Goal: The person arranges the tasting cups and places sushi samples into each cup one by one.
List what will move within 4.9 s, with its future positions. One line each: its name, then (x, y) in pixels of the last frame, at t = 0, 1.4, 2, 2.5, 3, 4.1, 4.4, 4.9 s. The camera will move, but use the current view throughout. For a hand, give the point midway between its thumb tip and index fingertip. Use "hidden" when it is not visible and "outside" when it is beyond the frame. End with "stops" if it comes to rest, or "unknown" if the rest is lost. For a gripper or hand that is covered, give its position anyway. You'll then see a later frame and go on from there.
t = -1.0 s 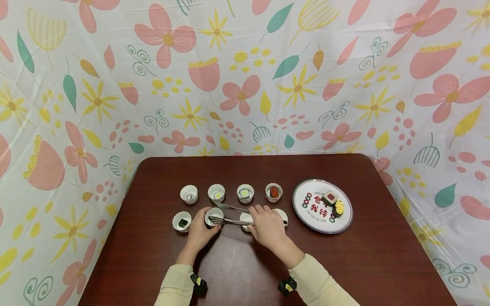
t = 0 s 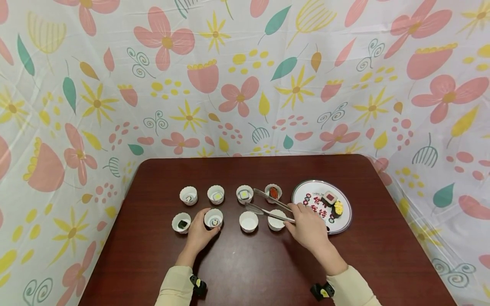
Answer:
metal serving tongs: (285, 214) (365, 229) (370, 235) (367, 234) (366, 235) (371, 235) stops
right hand: (295, 214) (372, 230) (376, 235) (375, 236) (375, 237) (379, 236) stops

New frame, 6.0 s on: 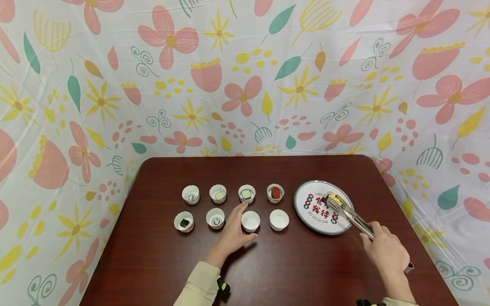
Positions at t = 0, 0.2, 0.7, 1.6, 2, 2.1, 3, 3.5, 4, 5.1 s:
metal serving tongs: (367, 229) (365, 228) (360, 227) (351, 223) (341, 221) (338, 221) (301, 223) (290, 226) (285, 228) (286, 226)
yellow corn-topped sushi: (335, 201) (332, 200) (327, 200) (317, 196) (306, 196) (303, 196) (265, 206) (254, 211) (249, 214) (249, 219)
right hand: (374, 231) (372, 230) (367, 228) (358, 224) (348, 221) (344, 221) (308, 226) (298, 228) stops

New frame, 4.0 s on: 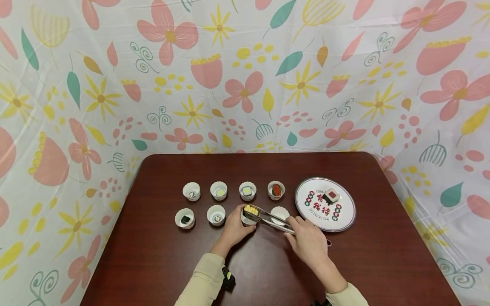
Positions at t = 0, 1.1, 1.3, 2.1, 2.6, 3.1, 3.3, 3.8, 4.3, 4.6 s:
metal serving tongs: (286, 225) (287, 224) (291, 223) (312, 217) (332, 215) (349, 213) (354, 213) (361, 215) stops
right hand: (295, 229) (296, 226) (298, 225) (319, 219) (340, 215) (356, 215) (362, 215) (370, 216) stops

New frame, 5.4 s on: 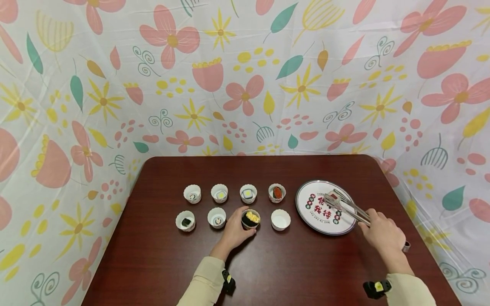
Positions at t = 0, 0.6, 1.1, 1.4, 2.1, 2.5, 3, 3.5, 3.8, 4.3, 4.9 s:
metal serving tongs: (365, 218) (368, 217) (369, 217) (368, 217) (365, 218) (361, 219) (354, 224) (344, 228) (334, 231) (325, 233) (322, 233)
square sushi with red centre: (333, 198) (334, 196) (334, 195) (332, 195) (329, 195) (324, 197) (314, 201) (304, 206) (295, 211) (287, 216) (285, 217)
left hand: (259, 218) (265, 213) (282, 213) (291, 218) stops

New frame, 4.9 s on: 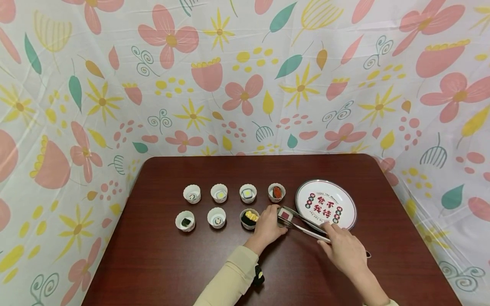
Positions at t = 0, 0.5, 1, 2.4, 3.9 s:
metal serving tongs: (322, 232) (321, 233) (334, 232) (360, 238) (358, 238)
right hand: (329, 236) (329, 235) (339, 232) (365, 238) (365, 238)

